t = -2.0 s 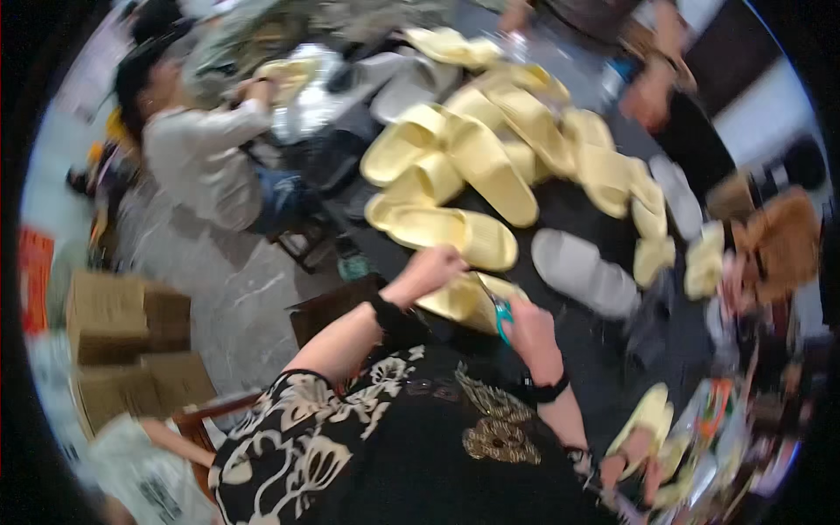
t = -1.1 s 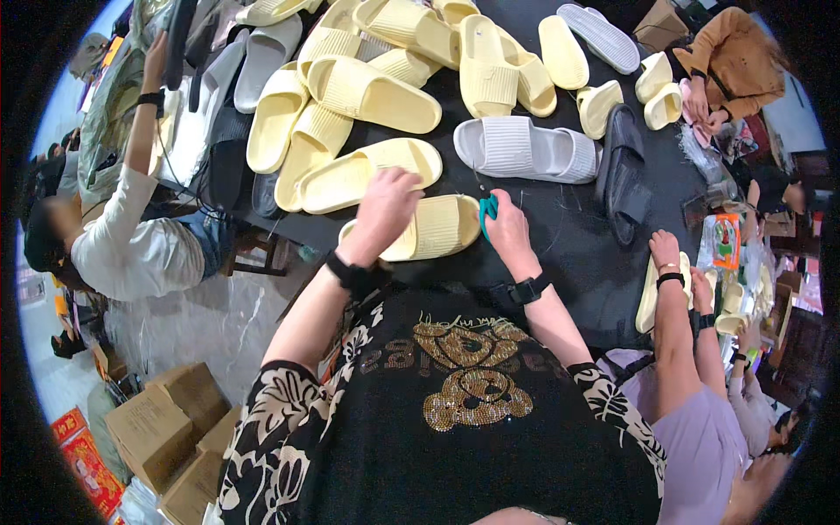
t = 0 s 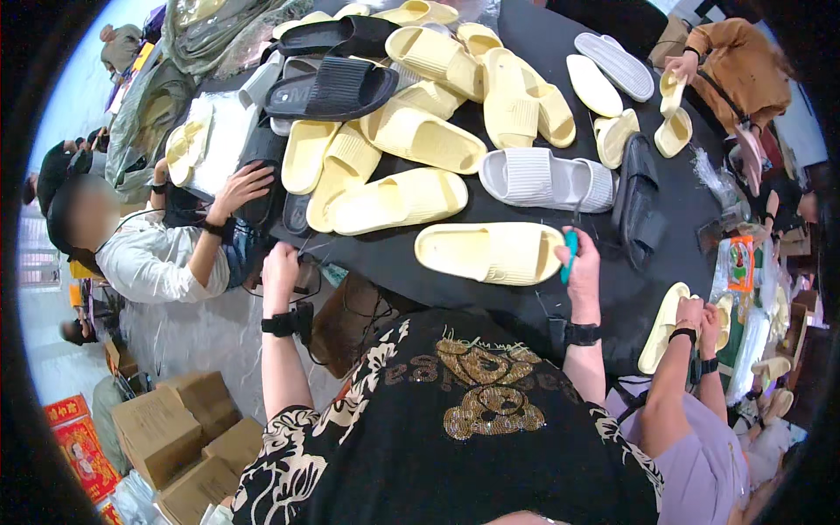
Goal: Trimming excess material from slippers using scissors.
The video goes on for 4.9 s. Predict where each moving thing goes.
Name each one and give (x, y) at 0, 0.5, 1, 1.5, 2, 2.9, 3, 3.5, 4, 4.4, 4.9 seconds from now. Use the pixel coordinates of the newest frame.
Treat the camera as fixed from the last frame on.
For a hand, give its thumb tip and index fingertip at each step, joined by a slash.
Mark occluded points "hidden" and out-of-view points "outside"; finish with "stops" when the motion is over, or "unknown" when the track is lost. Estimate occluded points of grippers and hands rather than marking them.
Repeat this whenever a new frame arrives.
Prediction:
teal-handled scissors: (570, 249) (589, 251) (588, 258) (564, 243) (546, 256) (530, 273) (534, 274) (605, 251) (517, 266) (517, 264) (477, 240)
yellow slipper: (490, 253) (511, 246) (505, 230) (465, 233) (456, 225) (469, 222) (474, 218) (627, 155) stops
yellow slipper: (398, 201) (410, 203) (412, 231) (336, 181) (372, 173) (426, 151) (437, 144) (688, 183) stops
yellow slipper: (423, 136) (423, 136) (423, 136) (423, 136) (423, 136) (423, 136) (423, 136) (423, 136) (434, 134) (412, 168) (392, 204)
left hand: (292, 250)/(289, 249) (387, 208)/(384, 202) (394, 227)/(390, 222) (339, 207)/(339, 189) (383, 212)/(375, 200) (418, 213)/(403, 193) (423, 209)/(410, 184) (437, 175)/(420, 161) (411, 135)/(415, 136) (370, 165)/(370, 148) (357, 206)/(358, 182)
right hand: (557, 247)/(566, 228) (579, 252)/(591, 229) (580, 250)/(583, 232) (552, 237)/(556, 215) (533, 251)/(542, 233) (523, 261)/(518, 251) (524, 263)/(520, 253) (611, 237)/(605, 229) (504, 267)/(508, 251) (501, 268)/(505, 246) (461, 247)/(462, 222)

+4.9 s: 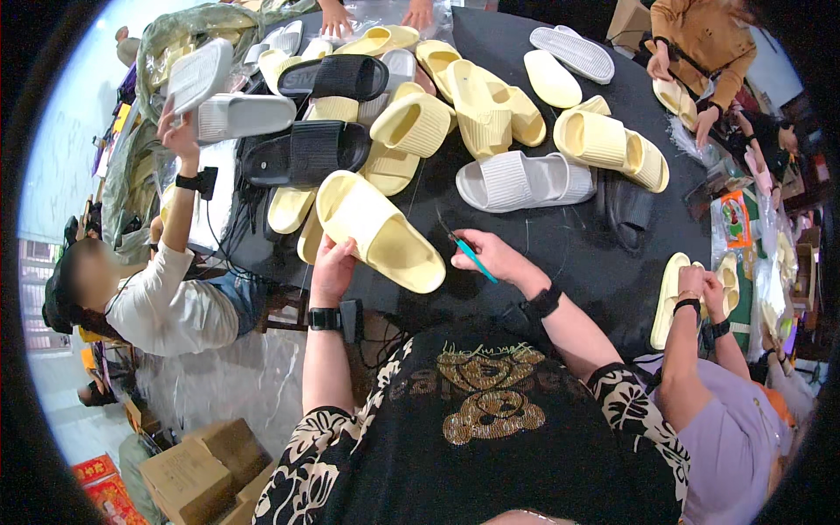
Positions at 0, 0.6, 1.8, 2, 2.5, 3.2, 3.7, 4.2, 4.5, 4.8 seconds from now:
teal-handled scissors: (467, 252) (453, 235) (514, 238) (519, 235) (514, 243) (568, 226) (595, 218) (560, 221) (549, 230) (549, 233)
yellow slipper: (379, 232) (379, 238) (456, 269) (459, 270) (459, 280) (496, 235) (510, 208) (482, 227) (470, 231) (474, 230)
yellow slipper: (412, 123) (412, 123) (412, 123) (412, 123) (412, 123) (412, 123) (410, 197) (389, 236) (395, 247) (401, 248)
left hand: (347, 239)/(346, 216) (350, 246)/(349, 221) (450, 227)/(468, 201) (444, 233)/(455, 220) (426, 242)/(440, 224) (388, 255)/(381, 249) (372, 218)/(373, 202) (341, 245)/(348, 227) (354, 242)/(361, 227) (365, 242)/(374, 228)
right hand: (452, 262)/(450, 237) (438, 239)/(441, 228) (496, 244)/(502, 212) (500, 245)/(506, 213) (496, 253)/(500, 219) (549, 224)/(566, 198) (578, 210)/(593, 196) (546, 211)/(555, 199) (535, 222)/(543, 209) (538, 222)/(543, 211)

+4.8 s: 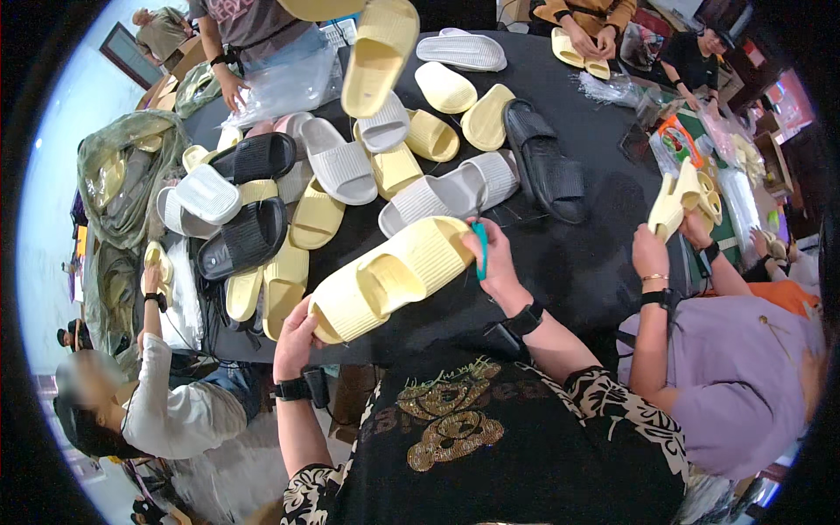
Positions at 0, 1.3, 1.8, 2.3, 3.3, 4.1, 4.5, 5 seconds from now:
teal-handled scissors: (480, 241) (479, 271) (469, 276) (422, 294) (399, 301) (416, 279) (417, 262) (377, 252)
yellow slipper: (413, 262) (523, 102) stops
yellow slipper: (348, 304) (486, 121) stops
yellow slipper: hidden (388, 135) (352, 143) (323, 281) (329, 313) (344, 321) stops
left hand: (315, 309)/(320, 293) (377, 150)/(365, 144) (338, 171)/(339, 170) (324, 305)/(322, 296) (334, 335)/(333, 322) (327, 271)/(316, 269) (327, 258)/(325, 258) (268, 364)/(268, 364)
right hand: (465, 236)/(468, 223) (465, 270)/(468, 257) (457, 277)/(457, 261) (409, 305)/(403, 287) (389, 314)/(380, 300) (402, 288)/(400, 272) (404, 268)/(409, 243) (369, 261)/(375, 234)

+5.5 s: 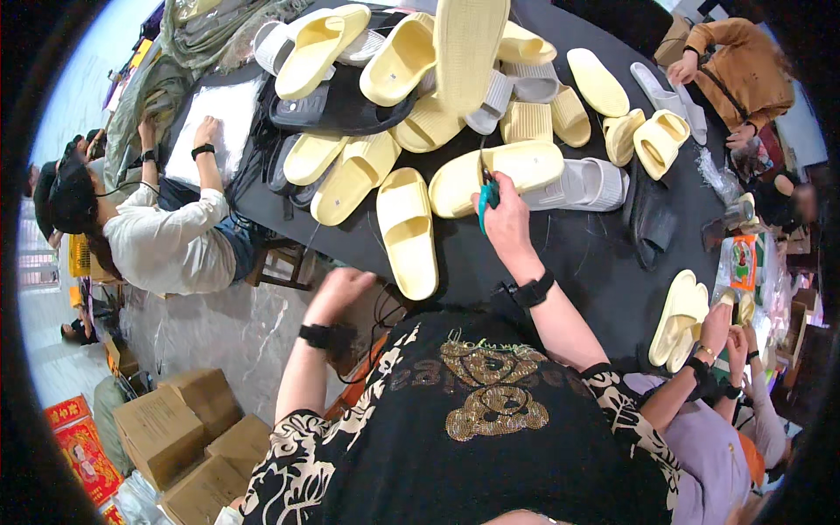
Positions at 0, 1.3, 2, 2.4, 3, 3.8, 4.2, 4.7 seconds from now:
teal-handled scissors: (488, 194) (479, 245) (504, 224) (639, 229) (678, 244) (493, 259) (476, 236) (474, 233)
yellow slipper: (407, 234) (421, 208) (422, 175) (634, 151) (673, 187) (674, 198) stops
yellow slipper: (496, 177) (430, 275) (443, 252) (583, 200) (667, 234) (663, 252) stops
yellow slipper: (470, 52) (470, 52) (470, 52) (511, 146) (502, 160) (431, 244) stops
left hand: (368, 277)/(358, 284) (391, 262)/(392, 261) (404, 261)/(403, 247) (483, 189)/(478, 174) (474, 163)/(477, 160) (418, 231)/(418, 216) (439, 218)/(438, 215) (430, 211)/(433, 213)
right hand: (473, 195)/(491, 175) (459, 260)/(460, 227) (480, 234)/(490, 202) (625, 217)/(648, 199) (676, 228)/(693, 231) (482, 267)/(486, 241) (465, 248)/(469, 226) (467, 238)/(472, 220)

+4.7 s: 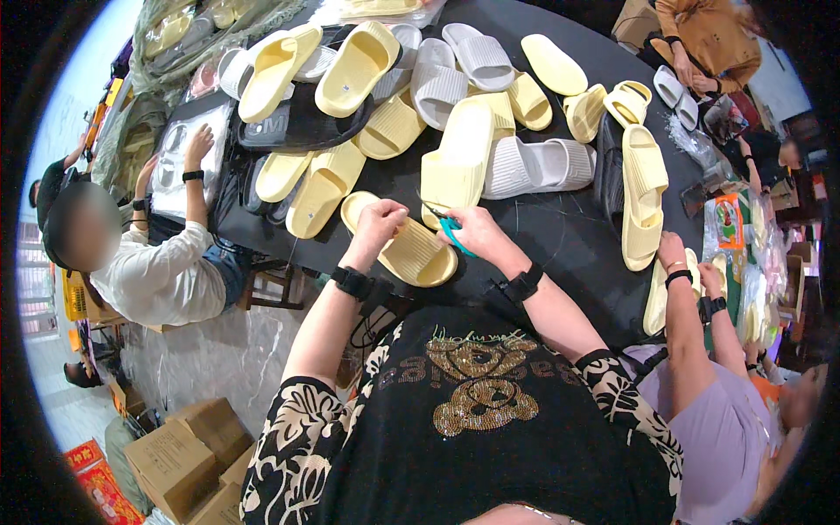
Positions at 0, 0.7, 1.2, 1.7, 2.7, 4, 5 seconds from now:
teal-handled scissors: (448, 228) (476, 213) (477, 207) (528, 211) (515, 223) (525, 227) (560, 224)
yellow slipper: (406, 244) (406, 244) (406, 244) (396, 239) (380, 231) (389, 177) (674, 104)
yellow slipper: (457, 163) (454, 164) (454, 162) (472, 175) (455, 239) (468, 232) (681, 140)
yellow slipper: (357, 68) (357, 68) (357, 68) (357, 68) (357, 68) (357, 68) (396, 93)
left hand: (402, 212)/(405, 214) (283, 234)/(287, 234) (356, 245)/(348, 226) (393, 262)/(378, 253) (350, 243)/(350, 240) (325, 183)/(336, 177) (339, 134)/(346, 137)
right hand: (440, 234)/(445, 216) (459, 217)/(486, 196) (462, 210)/(487, 191) (515, 213)/(536, 184) (513, 235)/(502, 204) (517, 236)/(523, 201) (549, 220)/(558, 201)

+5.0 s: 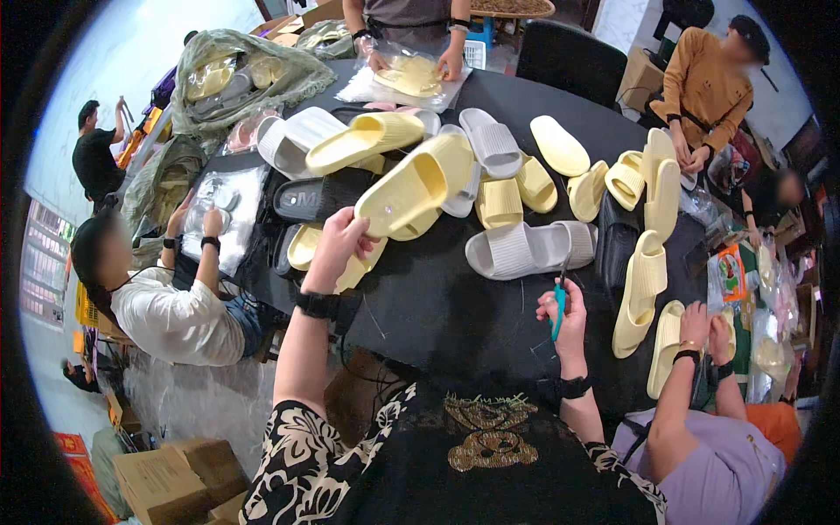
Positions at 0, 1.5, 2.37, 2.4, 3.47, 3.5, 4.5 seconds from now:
teal-handled scissors: (559, 301) (484, 304) (480, 296) (482, 295) (493, 296) (492, 296) (518, 288)
yellow slipper: (413, 186) (434, 298) (434, 298) (434, 298) (434, 298) (434, 298) (430, 292)
left hand: (364, 217)/(370, 219) (431, 276)/(433, 278) (417, 274)/(421, 273) (413, 273)/(418, 272) (374, 287)/(364, 266) (388, 286)/(378, 264) (435, 269)/(440, 258)
right hand: (548, 298)/(559, 280) (475, 314)/(480, 293) (471, 302)/(474, 286) (473, 302)/(477, 285) (486, 300)/(494, 283) (486, 301)/(494, 284) (509, 288)/(518, 266)

